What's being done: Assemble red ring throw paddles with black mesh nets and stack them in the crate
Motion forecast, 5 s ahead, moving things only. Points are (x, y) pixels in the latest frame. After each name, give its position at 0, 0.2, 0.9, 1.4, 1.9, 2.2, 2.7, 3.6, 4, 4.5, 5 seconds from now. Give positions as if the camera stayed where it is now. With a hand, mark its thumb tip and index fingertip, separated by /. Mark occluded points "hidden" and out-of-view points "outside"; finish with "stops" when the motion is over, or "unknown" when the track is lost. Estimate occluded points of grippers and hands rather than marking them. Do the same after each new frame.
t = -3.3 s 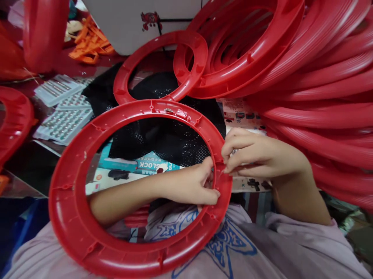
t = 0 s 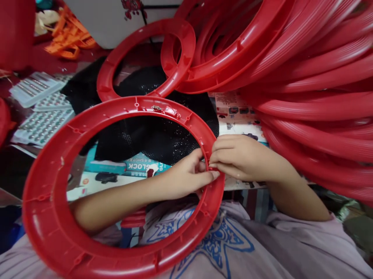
red plastic ring: (124, 186) (124, 188) (133, 189) (131, 189) (131, 188) (136, 192) (133, 196) (137, 193) (131, 191) (138, 192) (129, 192)
left hand: (220, 175)/(217, 162) (214, 179)/(216, 160) (224, 174)/(220, 161) (215, 190)/(220, 170) (220, 202)/(228, 173) (222, 199)/(226, 171) (221, 180)/(217, 151) (225, 185)/(221, 159) (215, 189)/(215, 157) (224, 188)/(221, 160) (220, 179)/(218, 154)
right hand: (213, 163)/(213, 167) (212, 157)/(211, 160) (211, 153)/(212, 154) (212, 159)/(211, 161) (215, 168)/(217, 168) (213, 164)/(217, 165) (212, 163)/(213, 164) (214, 158)/(215, 161) (211, 158)/(209, 160) (214, 152)/(212, 157) (212, 157)/(214, 161)

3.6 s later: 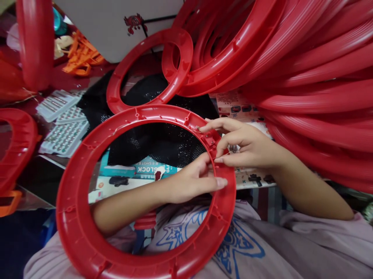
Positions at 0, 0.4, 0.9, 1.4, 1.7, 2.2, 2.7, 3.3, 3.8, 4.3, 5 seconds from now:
red plastic ring: (146, 194) (141, 192) (148, 193) (140, 193) (133, 190) (135, 187) (132, 187) (111, 177) outside (150, 214) (212, 189)
black mesh net with white logo: hidden hidden hidden hidden hidden hidden hidden (157, 136) (185, 136) hidden (297, 204)
left hand: (230, 184)/(225, 159) (221, 188)/(220, 157) (229, 187)/(225, 159) (225, 178)/(222, 153) (217, 170)/(215, 148) (227, 178)/(223, 153) (222, 166)/(214, 144) (216, 156)/(207, 134) (38, 98)/(48, 96) (225, 173)/(214, 151) (172, 205)/(177, 204)
right hand: (217, 158)/(218, 160) (214, 157)/(212, 160) (217, 152)/(215, 157) (216, 157)/(218, 160) (218, 164)/(216, 169) (218, 160)/(218, 163) (218, 161)/(212, 162) (221, 159)/(203, 155) (189, 166)/(189, 165) unknown

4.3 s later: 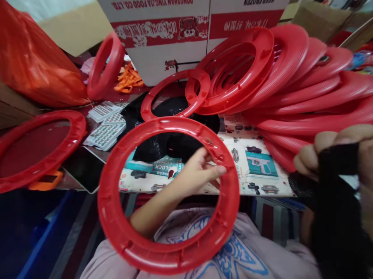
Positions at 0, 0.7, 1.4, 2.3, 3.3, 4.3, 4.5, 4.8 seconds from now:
red plastic ring: (169, 195) (218, 182) (218, 182) (218, 182) (217, 181) (218, 182) stops
black mesh net with white logo: (339, 201) (273, 180) (205, 170) (207, 168) (209, 166) (212, 166) stops
left hand: (229, 167)/(221, 154) (178, 202)/(182, 204) (199, 145)/(199, 147) (195, 140)/(193, 145) (199, 140)/(203, 142) (200, 139)/(206, 138) stops
right hand: (361, 139)/(341, 143) (288, 149)/(286, 148) (215, 143)/(205, 143) (210, 148)/(198, 143) (215, 139)/(208, 141) (214, 136)/(209, 139) (214, 138)/(210, 139) (214, 140)/(210, 139)

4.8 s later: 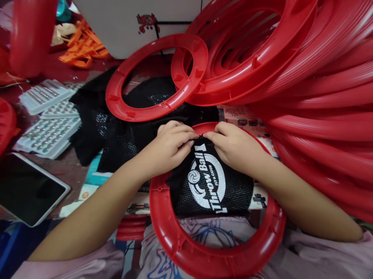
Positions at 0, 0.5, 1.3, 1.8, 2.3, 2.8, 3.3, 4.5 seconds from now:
red plastic ring: (218, 201) (217, 199) (218, 201) (217, 201) (217, 201) (216, 201) (219, 208) (225, 203)
left hand: (193, 142)/(199, 139) (193, 150)/(206, 135) (195, 154)/(208, 134) (195, 155)/(208, 134) (194, 156)/(206, 135) (196, 157)/(206, 135) (195, 143)/(199, 128) (209, 138)/(205, 141)
right hand: (211, 141)/(205, 138) (220, 131)/(212, 126) (218, 130)/(214, 129) (220, 135)/(214, 137) (221, 134)/(211, 128) (224, 132)/(223, 133) (227, 155)/(233, 157) (226, 149)/(212, 145)

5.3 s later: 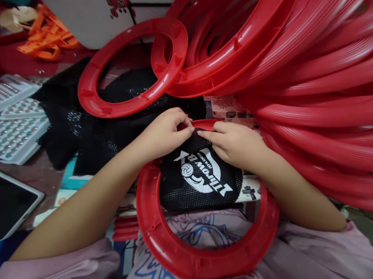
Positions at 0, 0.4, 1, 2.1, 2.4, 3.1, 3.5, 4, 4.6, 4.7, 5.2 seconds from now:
red plastic ring: (208, 200) (208, 199) (209, 196) (209, 195) (208, 195) (209, 199) (210, 198) (212, 199) (201, 183) (203, 184) (206, 188)
black mesh net with white logo: (200, 172) (201, 171) (202, 169) (203, 170) (203, 170) (203, 173) (203, 173) (204, 172) (193, 165) (192, 165) (195, 167)
left hand: (192, 130)/(188, 134) (191, 129)/(192, 131) (201, 143)/(210, 134) (197, 146)/(211, 130) (198, 147)/(215, 131) (197, 146)/(213, 131) (197, 148)/(212, 134) (204, 145)/(214, 121) (177, 129)/(179, 100) (176, 133)/(174, 106) (193, 124)/(202, 114)
right hand: (211, 140)/(199, 135) (214, 140)/(203, 136) (224, 133)/(213, 132) (227, 129)/(229, 135) (227, 129)/(229, 135) (227, 131)/(228, 137) (231, 135)/(231, 140) (227, 133)/(229, 136) (226, 151)/(230, 153) (223, 148)/(230, 145) (222, 141)/(210, 136)

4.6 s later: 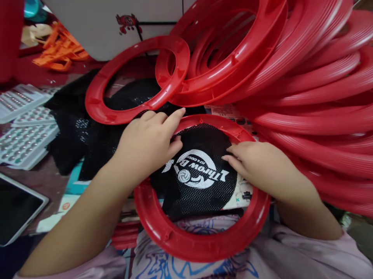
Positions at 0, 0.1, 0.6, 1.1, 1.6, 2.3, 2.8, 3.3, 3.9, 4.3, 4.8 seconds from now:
red plastic ring: (202, 188) (204, 189) (207, 193) (206, 204) (205, 204) (205, 205) (204, 205) (207, 204) stops
black mesh net with white logo: (194, 170) (194, 171) (196, 173) (195, 181) (194, 180) (193, 179) (193, 178) (196, 179) stops
left hand: (179, 136)/(181, 109) (178, 140)/(177, 115) (195, 131)/(203, 121) (192, 139)/(189, 142) (194, 144)/(191, 142) (189, 139)/(188, 140) (189, 138)/(189, 141) (195, 141)/(201, 138) (197, 143)/(206, 140) (198, 143)/(206, 139) (199, 146)/(204, 137)
right hand: (226, 157)/(230, 158) (223, 154)/(230, 151) (222, 148)/(211, 143) (219, 152)/(202, 147) (216, 152)/(202, 146) (215, 151)/(200, 141) (215, 151)/(201, 140) (221, 151)/(207, 145) (224, 144)/(210, 136) stops

